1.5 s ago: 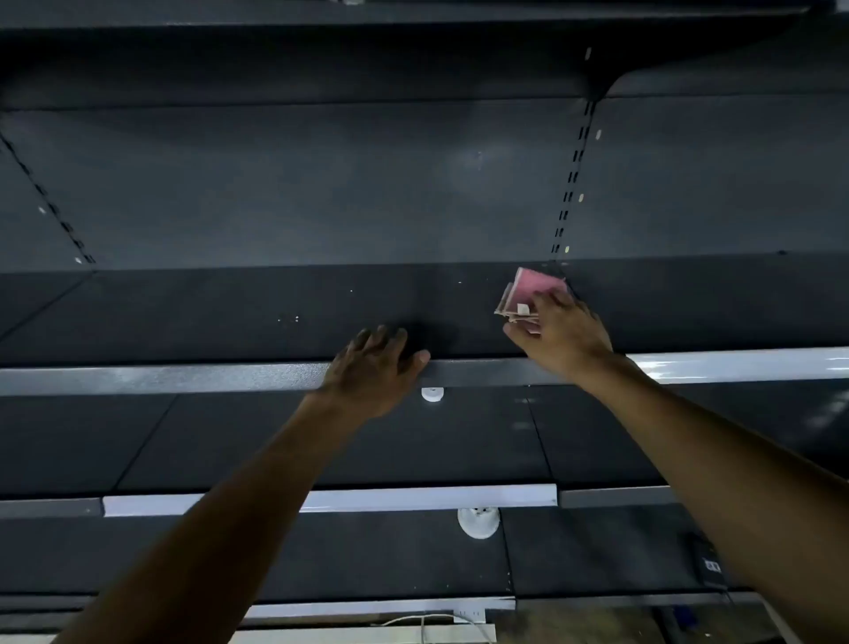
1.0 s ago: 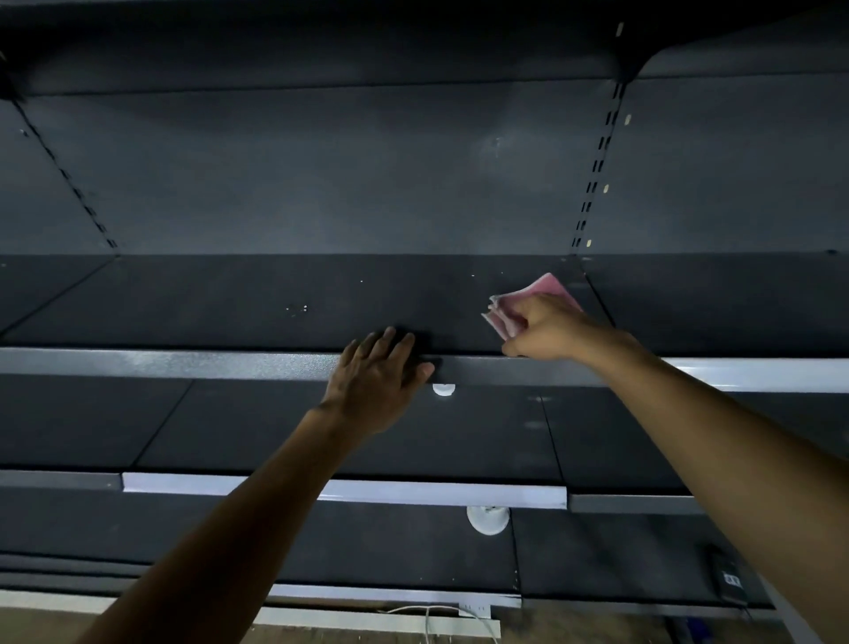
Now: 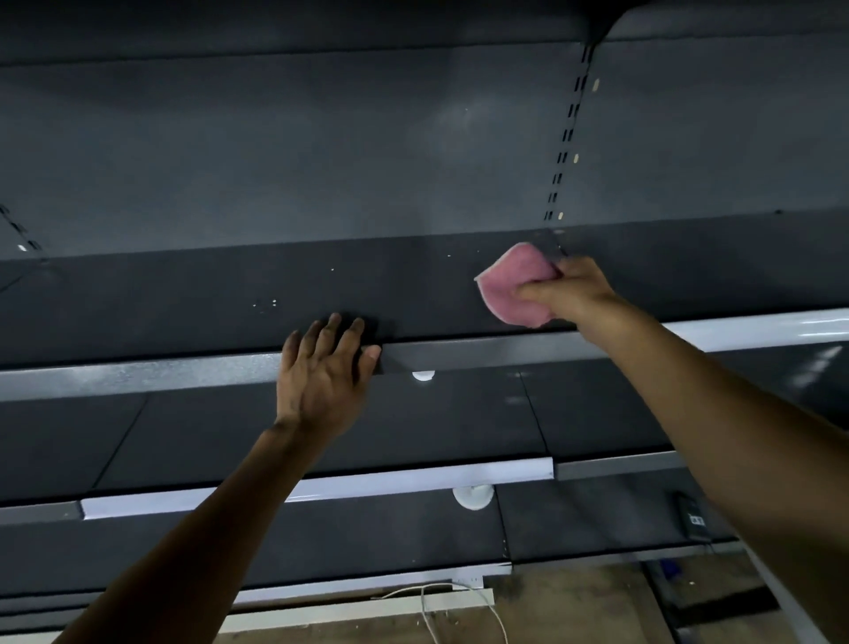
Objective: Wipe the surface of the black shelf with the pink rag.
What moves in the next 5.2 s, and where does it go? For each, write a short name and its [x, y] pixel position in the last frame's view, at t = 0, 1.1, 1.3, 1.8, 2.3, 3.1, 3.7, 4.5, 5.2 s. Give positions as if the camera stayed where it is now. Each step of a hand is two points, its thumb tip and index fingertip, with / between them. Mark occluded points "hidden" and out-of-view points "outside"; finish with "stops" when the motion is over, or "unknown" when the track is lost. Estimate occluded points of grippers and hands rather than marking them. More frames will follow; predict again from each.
pink rag: [519, 284] [479, 250] [430, 261] [545, 201] [520, 236] [541, 213] [476, 270] [524, 241] [448, 302]
left hand: [370, 348]/[354, 329] [373, 338]/[353, 327] [371, 339]/[353, 326] [372, 339]/[354, 326] [373, 339]/[357, 322] [374, 339]/[355, 323] [373, 339]/[354, 323] [372, 343]/[354, 327] [353, 352]/[340, 325]
right hand: [513, 291]/[531, 281] [461, 252]/[448, 251] [425, 266]/[393, 259] [548, 213]/[542, 200] [503, 245]/[489, 236] [549, 223]/[535, 213] [454, 288]/[442, 273] [529, 262]/[518, 232] [414, 321]/[450, 288]

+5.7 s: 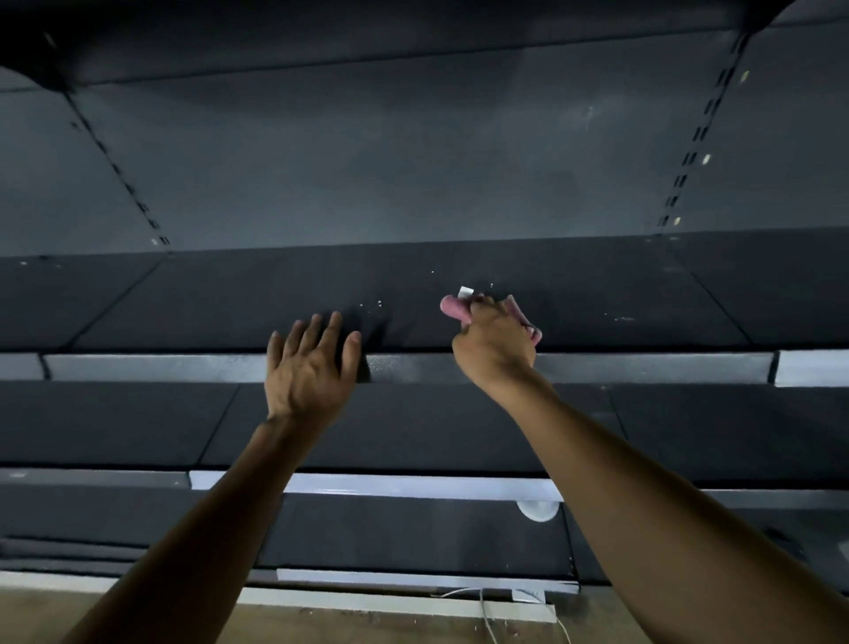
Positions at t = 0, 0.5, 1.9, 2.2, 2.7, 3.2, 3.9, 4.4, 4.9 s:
pink rag: [488, 313] [613, 254] [531, 272] [471, 282] [518, 222] [472, 246] [412, 268] [506, 289] [423, 307]
left hand: [353, 337]/[330, 317] [349, 339]/[334, 320] [350, 337]/[338, 317] [349, 337]/[337, 313] [348, 337]/[338, 316] [347, 337]/[339, 314] [340, 335]/[336, 313] [305, 330]/[308, 315] [303, 333]/[305, 310]
right hand: [477, 327]/[461, 303] [615, 283]/[620, 252] [507, 280]/[530, 256] [463, 289]/[461, 267] [531, 238]/[529, 225] [456, 248]/[449, 257] [419, 267]/[407, 275] [507, 303]/[506, 292] [392, 317]/[404, 292]

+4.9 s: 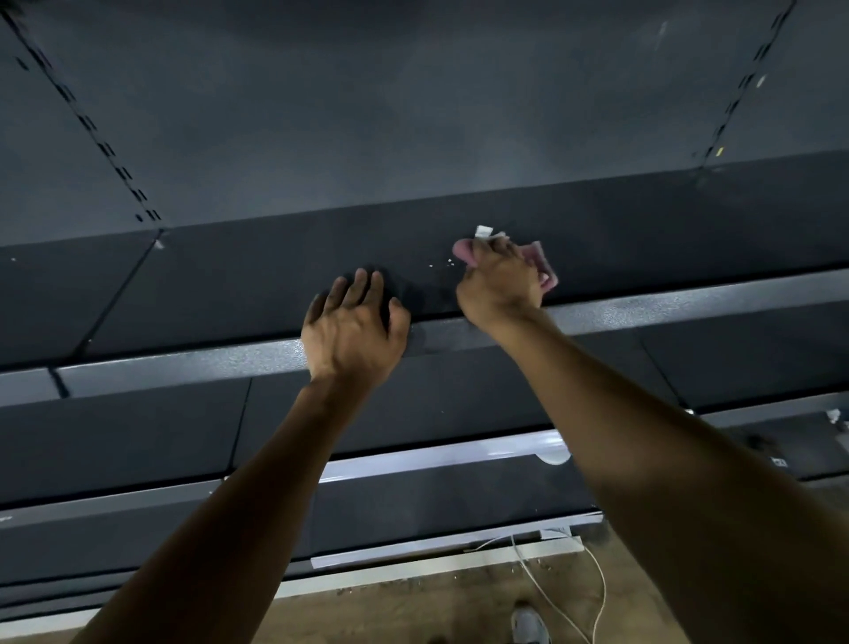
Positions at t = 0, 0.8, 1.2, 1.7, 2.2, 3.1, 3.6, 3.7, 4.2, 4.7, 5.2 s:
pink rag: [508, 260] [588, 263] [552, 264] [465, 269] [404, 228] [362, 268] [448, 213] [473, 199] [465, 207] [358, 213] [332, 211]
left hand: [390, 302]/[372, 277] [389, 301]/[374, 285] [359, 302]/[344, 279] [258, 314]/[244, 295] [256, 322]/[245, 300] [254, 323]/[245, 299] [256, 324]/[246, 305] [259, 324]/[248, 308] [257, 322]/[245, 301] stops
right hand: [476, 274]/[479, 247] [548, 287]/[593, 243] [514, 287]/[543, 248] [426, 293]/[459, 248] [419, 222]/[421, 225] [359, 278]/[353, 259] [465, 207]/[459, 214] [487, 207]/[483, 209] [438, 215]/[451, 200] [351, 223]/[334, 230] [343, 199]/[334, 205]

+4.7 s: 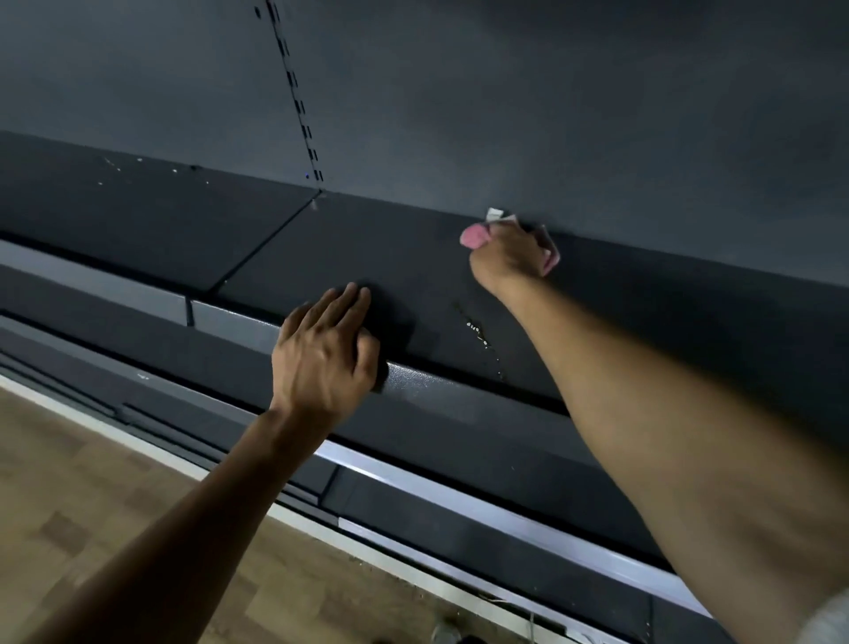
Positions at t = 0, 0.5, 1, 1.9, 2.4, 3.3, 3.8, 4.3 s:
pink rag: [507, 239] [479, 229] [465, 229] [560, 260] [437, 297] [530, 351] [443, 287] [521, 280]
left hand: [363, 327]/[362, 293] [364, 326]/[363, 293] [364, 323]/[364, 287] [364, 325]/[359, 301] [368, 335]/[361, 293] [365, 347]/[355, 294] [356, 338]/[355, 292] [289, 302]/[296, 273]
right hand: [495, 247]/[473, 249] [496, 221]/[484, 222] [460, 226]/[444, 237] [531, 271]/[530, 257] [441, 306]/[417, 292] [472, 351]/[525, 331] [421, 301]/[441, 290] [517, 290]/[539, 265]

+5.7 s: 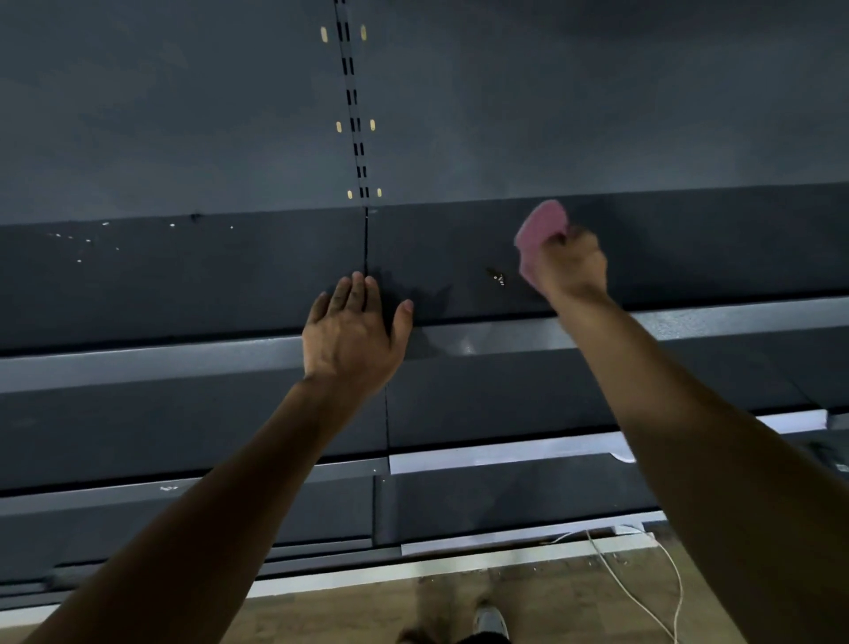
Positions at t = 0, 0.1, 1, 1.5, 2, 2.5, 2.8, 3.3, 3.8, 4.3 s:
pink rag: [541, 239] [581, 233] [476, 225] [551, 197] [438, 208] [376, 234] [404, 255] [511, 214] [444, 245] [421, 255]
left hand: [402, 303]/[364, 277] [403, 304]/[364, 279] [401, 305]/[364, 279] [399, 303]/[365, 277] [395, 307]/[364, 293] [395, 309]/[364, 292] [394, 309]/[365, 293] [398, 305]/[366, 283] [383, 303]/[369, 274] [324, 310]/[330, 287]
right hand: [551, 226]/[549, 240] [587, 244]/[587, 243] [468, 252]/[468, 233] [549, 166]/[543, 189] [441, 214]/[428, 210] [387, 238]/[367, 231] [417, 252]/[396, 253] [524, 231]/[510, 211] [419, 267]/[442, 237] [385, 253]/[413, 253]

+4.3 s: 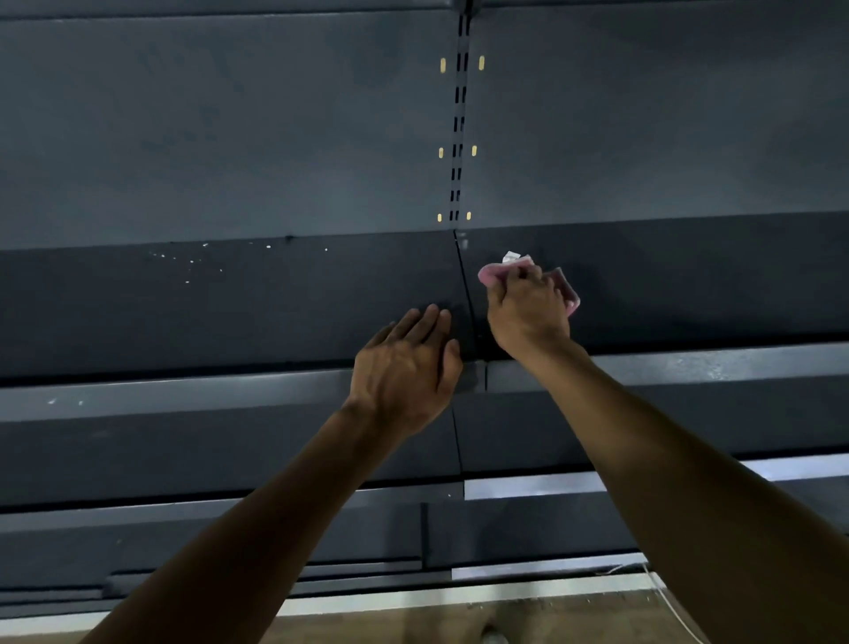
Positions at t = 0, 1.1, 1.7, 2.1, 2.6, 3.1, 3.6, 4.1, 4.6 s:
pink rag: [529, 281] [417, 268] [441, 239] [448, 274] [369, 280] [455, 253] [471, 298] [355, 297] [401, 250]
left hand: [453, 340]/[441, 313] [433, 350]/[427, 356] [383, 350]/[384, 330] [384, 354]/[384, 331] [386, 353]/[386, 334] [375, 344]/[372, 320] [310, 358]/[309, 336] [267, 348]/[279, 324] [256, 349]/[275, 324]
right hand: [495, 279]/[515, 279] [424, 267]/[422, 270] [461, 215]/[458, 238] [406, 289]/[448, 279] [382, 279]/[386, 279] [479, 231]/[476, 234] [455, 318]/[464, 300] [347, 308]/[345, 290] [420, 233]/[437, 240]

